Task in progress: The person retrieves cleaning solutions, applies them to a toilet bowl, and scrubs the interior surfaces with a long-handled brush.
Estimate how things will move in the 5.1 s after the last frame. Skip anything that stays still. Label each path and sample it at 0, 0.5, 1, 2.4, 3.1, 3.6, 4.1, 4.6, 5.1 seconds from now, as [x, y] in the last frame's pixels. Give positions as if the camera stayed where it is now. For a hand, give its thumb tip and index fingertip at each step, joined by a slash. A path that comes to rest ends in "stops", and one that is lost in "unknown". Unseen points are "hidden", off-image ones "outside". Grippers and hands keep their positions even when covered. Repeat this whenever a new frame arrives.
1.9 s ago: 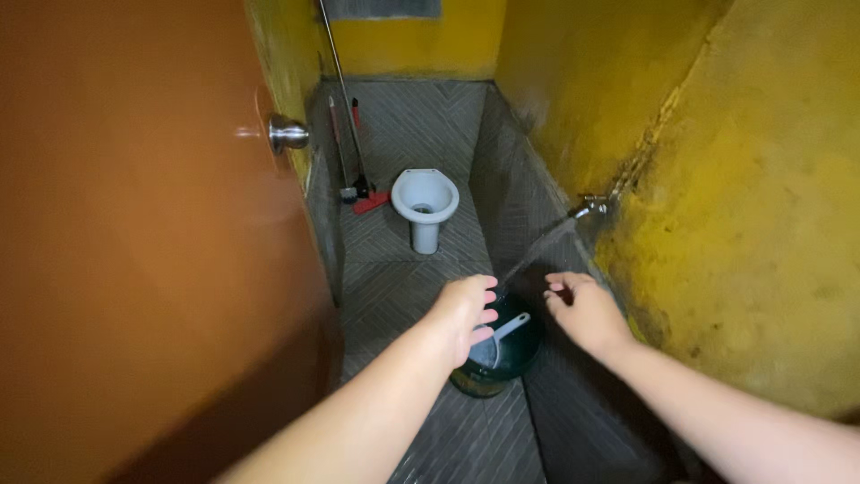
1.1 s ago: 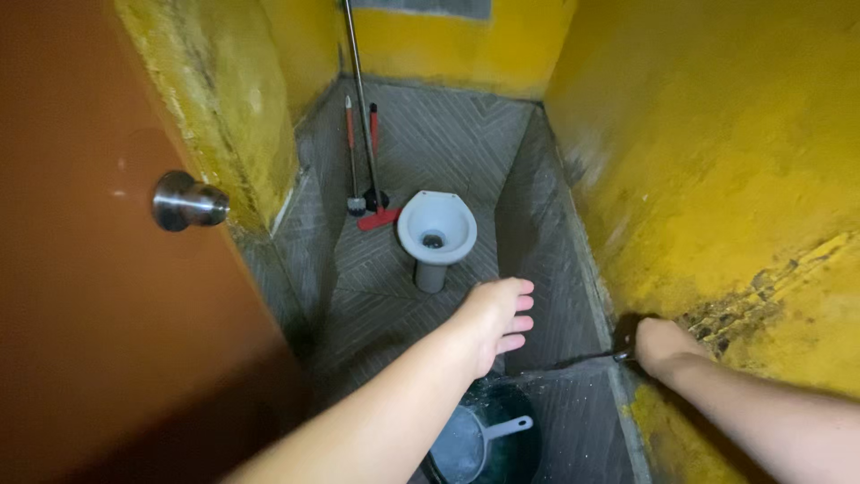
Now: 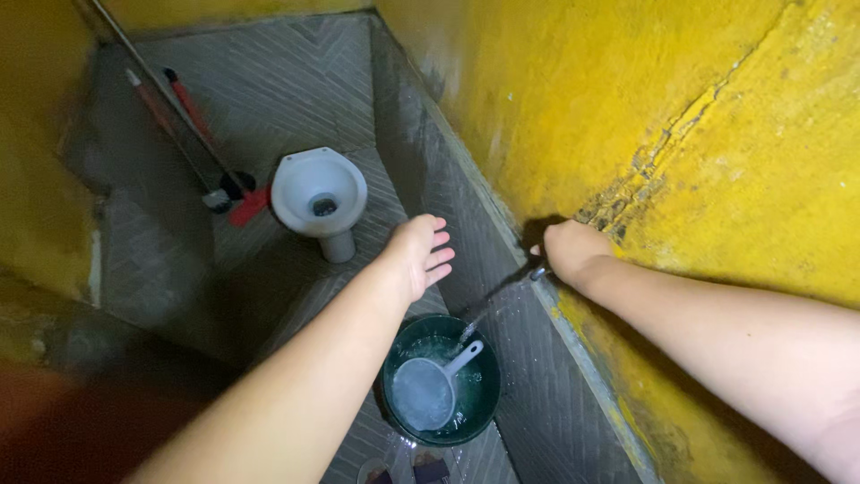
metal faucet handle: [547, 258] [545, 261] [545, 264] [549, 281] [605, 289] hidden hidden hidden hidden
left hand: [435, 224]/[444, 223] [437, 221]/[446, 222] [416, 225]/[424, 224] [333, 233]/[350, 227] [281, 250]/[298, 247] [316, 213]/[316, 225] [249, 160]/[231, 153] [207, 121]/[199, 122] [182, 77]/[161, 63]
right hand: [535, 253]/[559, 255] [529, 255]/[554, 256] [531, 256]/[551, 259] [552, 279]/[553, 277] [555, 297]/[548, 285] [304, 168]/[282, 161] [280, 128]/[285, 109] [186, 95]/[178, 87] [166, 50]/[166, 44]

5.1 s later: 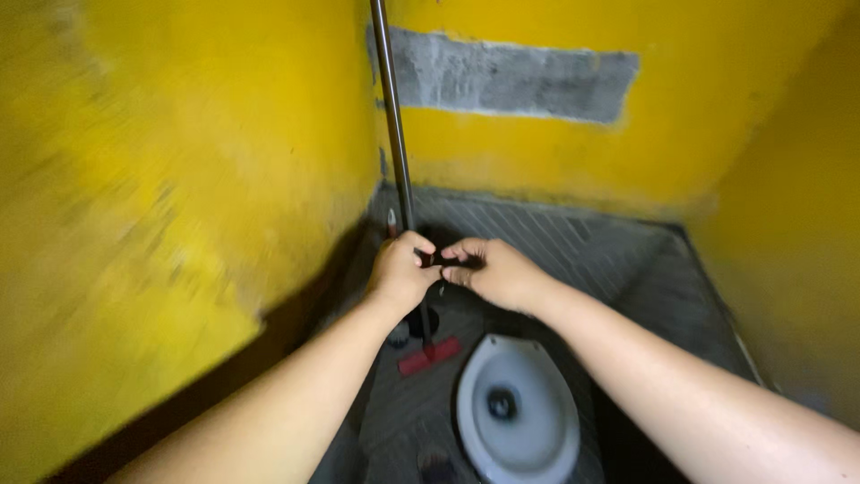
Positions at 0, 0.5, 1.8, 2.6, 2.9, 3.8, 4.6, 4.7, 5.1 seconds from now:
toilet brush with red and white handle: [392, 226] [392, 226] [379, 334] [410, 312] [470, 362] [575, 386] [552, 393] [580, 418] [605, 464]
left hand: [439, 273]/[426, 253] [405, 250]/[401, 250] [384, 273]/[403, 290] [419, 302]/[419, 291] [490, 407]/[489, 381] [472, 382]/[460, 373] [467, 405]/[452, 397] [457, 410]/[447, 412] [486, 448]/[473, 459]
right hand: [447, 276]/[446, 257] [426, 238]/[426, 223] [445, 327]/[445, 317] [423, 301]/[406, 330] [475, 349]/[466, 356] [581, 405]/[602, 413] [553, 402]/[555, 415] [591, 430]/[594, 439] outside/[607, 479]

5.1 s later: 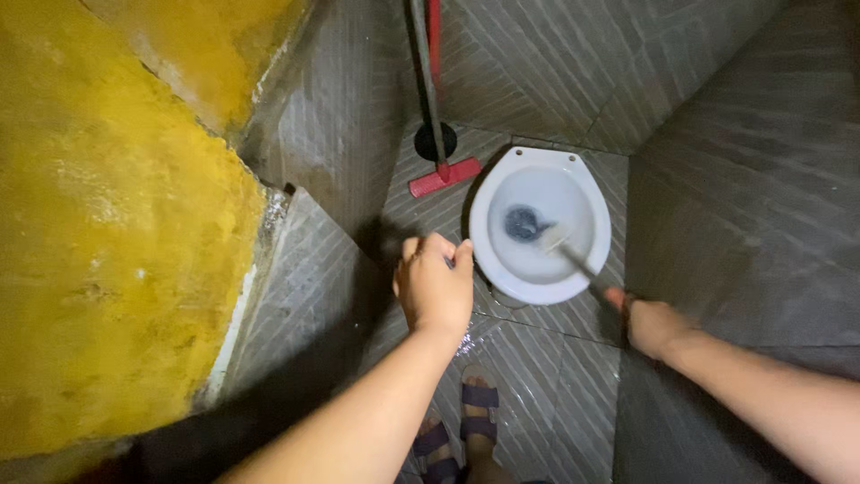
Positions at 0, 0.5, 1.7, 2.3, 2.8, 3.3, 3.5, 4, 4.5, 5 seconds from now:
toilet brush with red and white handle: [605, 289] [580, 289] [552, 214] [576, 278] [613, 315] [563, 323] [640, 357] [581, 347] [554, 299] [541, 294]
left hand: [468, 244]/[452, 257] [481, 240]/[472, 223] [471, 227]/[450, 212] [476, 228]/[462, 226] [472, 230]/[480, 262] [485, 267]/[466, 238] [488, 277]/[468, 250] [487, 287]/[463, 256] [483, 291]/[474, 271] [470, 303]/[459, 280]
right hand: [605, 304]/[605, 299] [607, 321]/[593, 305] [559, 207]/[546, 224] [578, 286]/[589, 296] [622, 342]/[616, 324] [577, 373]/[574, 356] [658, 411]/[660, 368] [604, 397]/[600, 382] [589, 354]/[573, 334] [563, 321]/[554, 299]

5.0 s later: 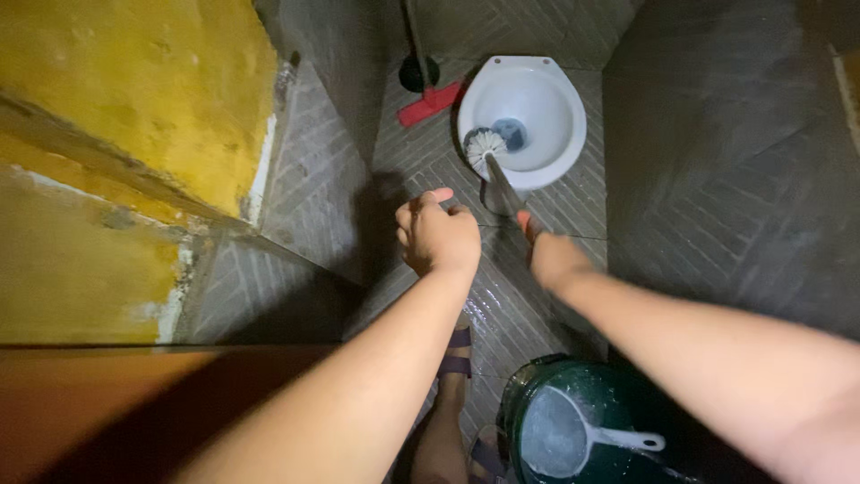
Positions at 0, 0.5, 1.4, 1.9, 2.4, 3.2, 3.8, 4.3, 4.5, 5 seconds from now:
toilet brush with red and white handle: [521, 215] [621, 304] [559, 141] [582, 152] [581, 150] [560, 215] [575, 242] [616, 234] [609, 240] [591, 234]
left hand: [458, 212]/[447, 196] [454, 204]/[446, 187] [456, 177]/[447, 163] [456, 175]/[449, 162] [458, 175]/[451, 161] [459, 225]/[451, 205] [484, 257]/[475, 234] [487, 234]/[469, 257] [481, 228]/[459, 263] [405, 180]/[433, 187]
right hand: [540, 234]/[533, 220] [645, 332]/[644, 330] [565, 162]/[578, 179] [583, 172]/[582, 166] [580, 163]/[582, 179] [586, 228]/[578, 224] [605, 274]/[600, 250] [625, 256]/[617, 234] [621, 262]/[611, 239] [600, 245]/[595, 238]

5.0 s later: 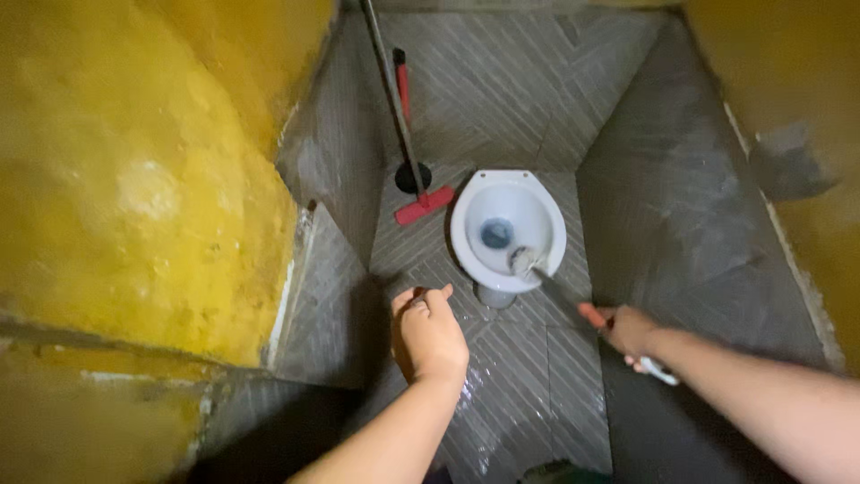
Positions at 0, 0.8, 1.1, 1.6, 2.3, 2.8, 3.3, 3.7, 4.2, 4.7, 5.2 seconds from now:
toilet brush with red and white handle: [587, 311] [575, 271] [546, 275] [564, 253] [571, 239] [513, 207] [510, 211] [536, 267] [525, 204] [528, 237] [536, 210]
left hand: [431, 292]/[452, 293] [449, 225]/[436, 214] [457, 206]/[444, 197] [450, 202]/[435, 195] [443, 214]/[433, 210] [440, 224]/[432, 220] [444, 225]/[434, 220] [443, 227]/[434, 221] [442, 236]/[432, 231] [440, 235]/[430, 229] [446, 235]/[437, 230]
right hand: [598, 322]/[591, 314] [574, 269]/[580, 281] [562, 278]/[562, 286] [570, 255]/[582, 269] [569, 240]/[584, 263] [512, 203]/[504, 207] [525, 217]/[507, 222] [552, 233]/[553, 257] [526, 218]/[522, 229] [540, 237]/[548, 255] [547, 212]/[539, 217]

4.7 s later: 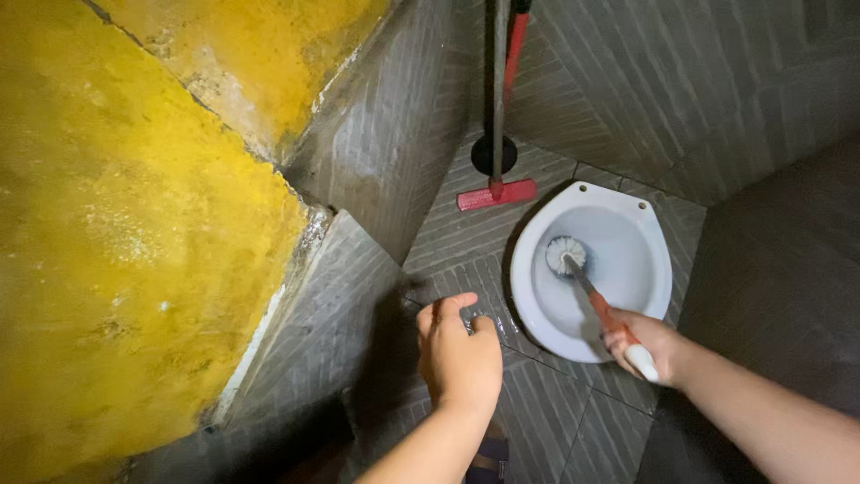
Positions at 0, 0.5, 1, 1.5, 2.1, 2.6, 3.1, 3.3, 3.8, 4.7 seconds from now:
toilet brush with red and white handle: [599, 307] [629, 282] [660, 324] [642, 370] [666, 360] [657, 387] [702, 403] [701, 374] [668, 302] [596, 374]
left hand: [478, 321]/[469, 299] [487, 326]/[478, 307] [490, 332]/[481, 312] [506, 340]/[496, 316] [525, 352]/[515, 329] [520, 353]/[512, 329] [514, 354]/[505, 328] [514, 352]/[504, 326] [513, 349]/[500, 323] [496, 350]/[486, 324]
right hand: [616, 321]/[615, 339] [643, 294]/[627, 291] [687, 344]/[675, 355] [657, 383]/[643, 385] [683, 389]/[677, 373] [662, 421]/[652, 394] [729, 455]/[727, 425] [713, 408]/[708, 390] [670, 323]/[672, 311] [602, 409]/[599, 380]

